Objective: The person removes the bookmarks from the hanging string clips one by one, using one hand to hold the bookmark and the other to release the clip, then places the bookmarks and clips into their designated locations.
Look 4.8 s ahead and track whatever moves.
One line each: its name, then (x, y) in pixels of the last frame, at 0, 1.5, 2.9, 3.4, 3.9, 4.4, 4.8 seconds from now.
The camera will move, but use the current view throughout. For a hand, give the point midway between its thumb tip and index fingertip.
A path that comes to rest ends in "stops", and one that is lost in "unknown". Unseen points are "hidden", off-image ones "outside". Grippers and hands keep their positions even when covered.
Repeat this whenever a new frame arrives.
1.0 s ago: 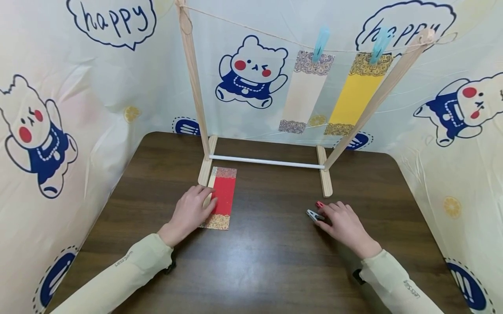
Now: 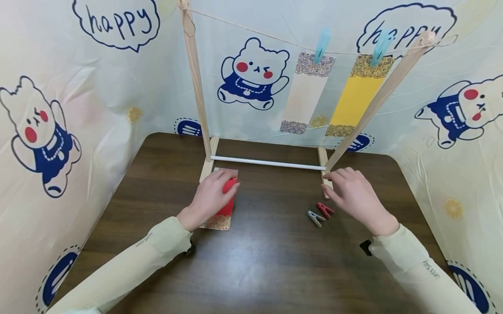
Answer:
left hand: (230, 181) (255, 139) (281, 110) stops
right hand: (317, 185) (321, 124) (324, 31) (320, 30) (318, 32) (320, 34) (322, 37)

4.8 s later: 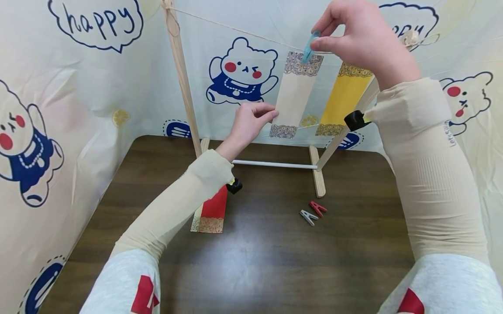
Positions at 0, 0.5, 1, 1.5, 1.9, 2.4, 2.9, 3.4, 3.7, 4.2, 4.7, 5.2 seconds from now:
cream bookmark with patterned ends: (295, 95) (293, 94) (291, 96) (288, 98) (286, 105) (285, 116) (283, 125) (278, 134) (275, 140) (270, 150) (262, 162) (258, 170)
light blue clothespin: (310, 47) (308, 47) (310, 38) (318, 34) (322, 45) (325, 70) (324, 86) (320, 98) (319, 108) (316, 124) (315, 141) (312, 156)
left hand: (271, 111) (270, 110) (269, 111) (265, 114) (263, 119) (262, 130) (261, 139) (256, 147) (254, 152) (249, 162) (242, 173) (237, 182)
right hand: (309, 36) (308, 35) (311, 28) (317, 24) (323, 39) (325, 66) (325, 82) (320, 96) (318, 105) (313, 121) (314, 143) (312, 158)

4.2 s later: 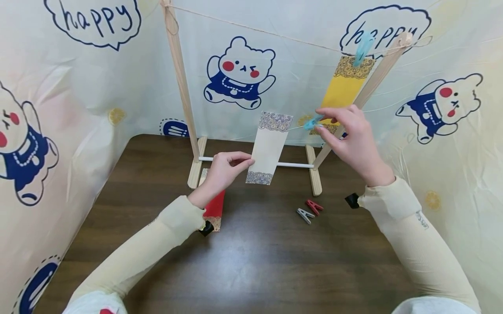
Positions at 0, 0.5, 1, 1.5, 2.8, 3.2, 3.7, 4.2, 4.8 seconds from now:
cream bookmark with patterned ends: (268, 148) (260, 160) (256, 169) (249, 178) (226, 187) (222, 192) (220, 197) stops
light blue clothespin: (314, 123) (312, 140) (309, 155) (309, 167) (298, 194) (299, 201) (299, 208) (296, 212) (296, 218)
left hand: (246, 161) (240, 172) (235, 181) (229, 188) (208, 197) (204, 199) stops
right hand: (311, 121) (311, 141) (309, 157) (306, 166) (296, 197) (295, 205) (295, 211) (293, 216) (292, 224)

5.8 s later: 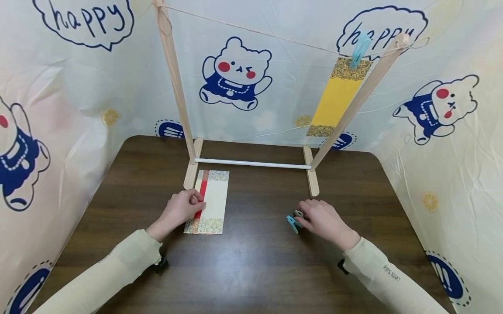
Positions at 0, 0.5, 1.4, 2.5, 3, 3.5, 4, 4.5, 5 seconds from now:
left hand: (195, 205) (208, 194) (243, 170) (280, 137) (292, 125) (306, 117) (313, 112) stops
right hand: (291, 217) (297, 198) (316, 168) (340, 128) (354, 102) (370, 62) (359, 42) stops

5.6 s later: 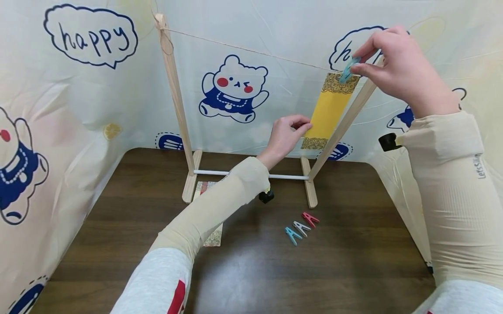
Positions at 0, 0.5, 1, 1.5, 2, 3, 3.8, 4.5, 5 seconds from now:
yellow bookmark with patterned ends: (330, 112) (328, 112) (325, 113) (323, 115) (313, 122) (302, 136) (293, 157) (277, 171) (269, 180)
light blue clothespin: (350, 70) (348, 69) (348, 62) (354, 65) (351, 82) (337, 113) (330, 138) (319, 156) (313, 167)
left hand: (306, 124) (305, 124) (302, 125) (300, 128) (291, 133) (280, 147) (271, 167) (257, 180) (250, 190)
right hand: (349, 61) (352, 61) (351, 54) (357, 59) (354, 78) (339, 112) (329, 137) (315, 154) (307, 164)

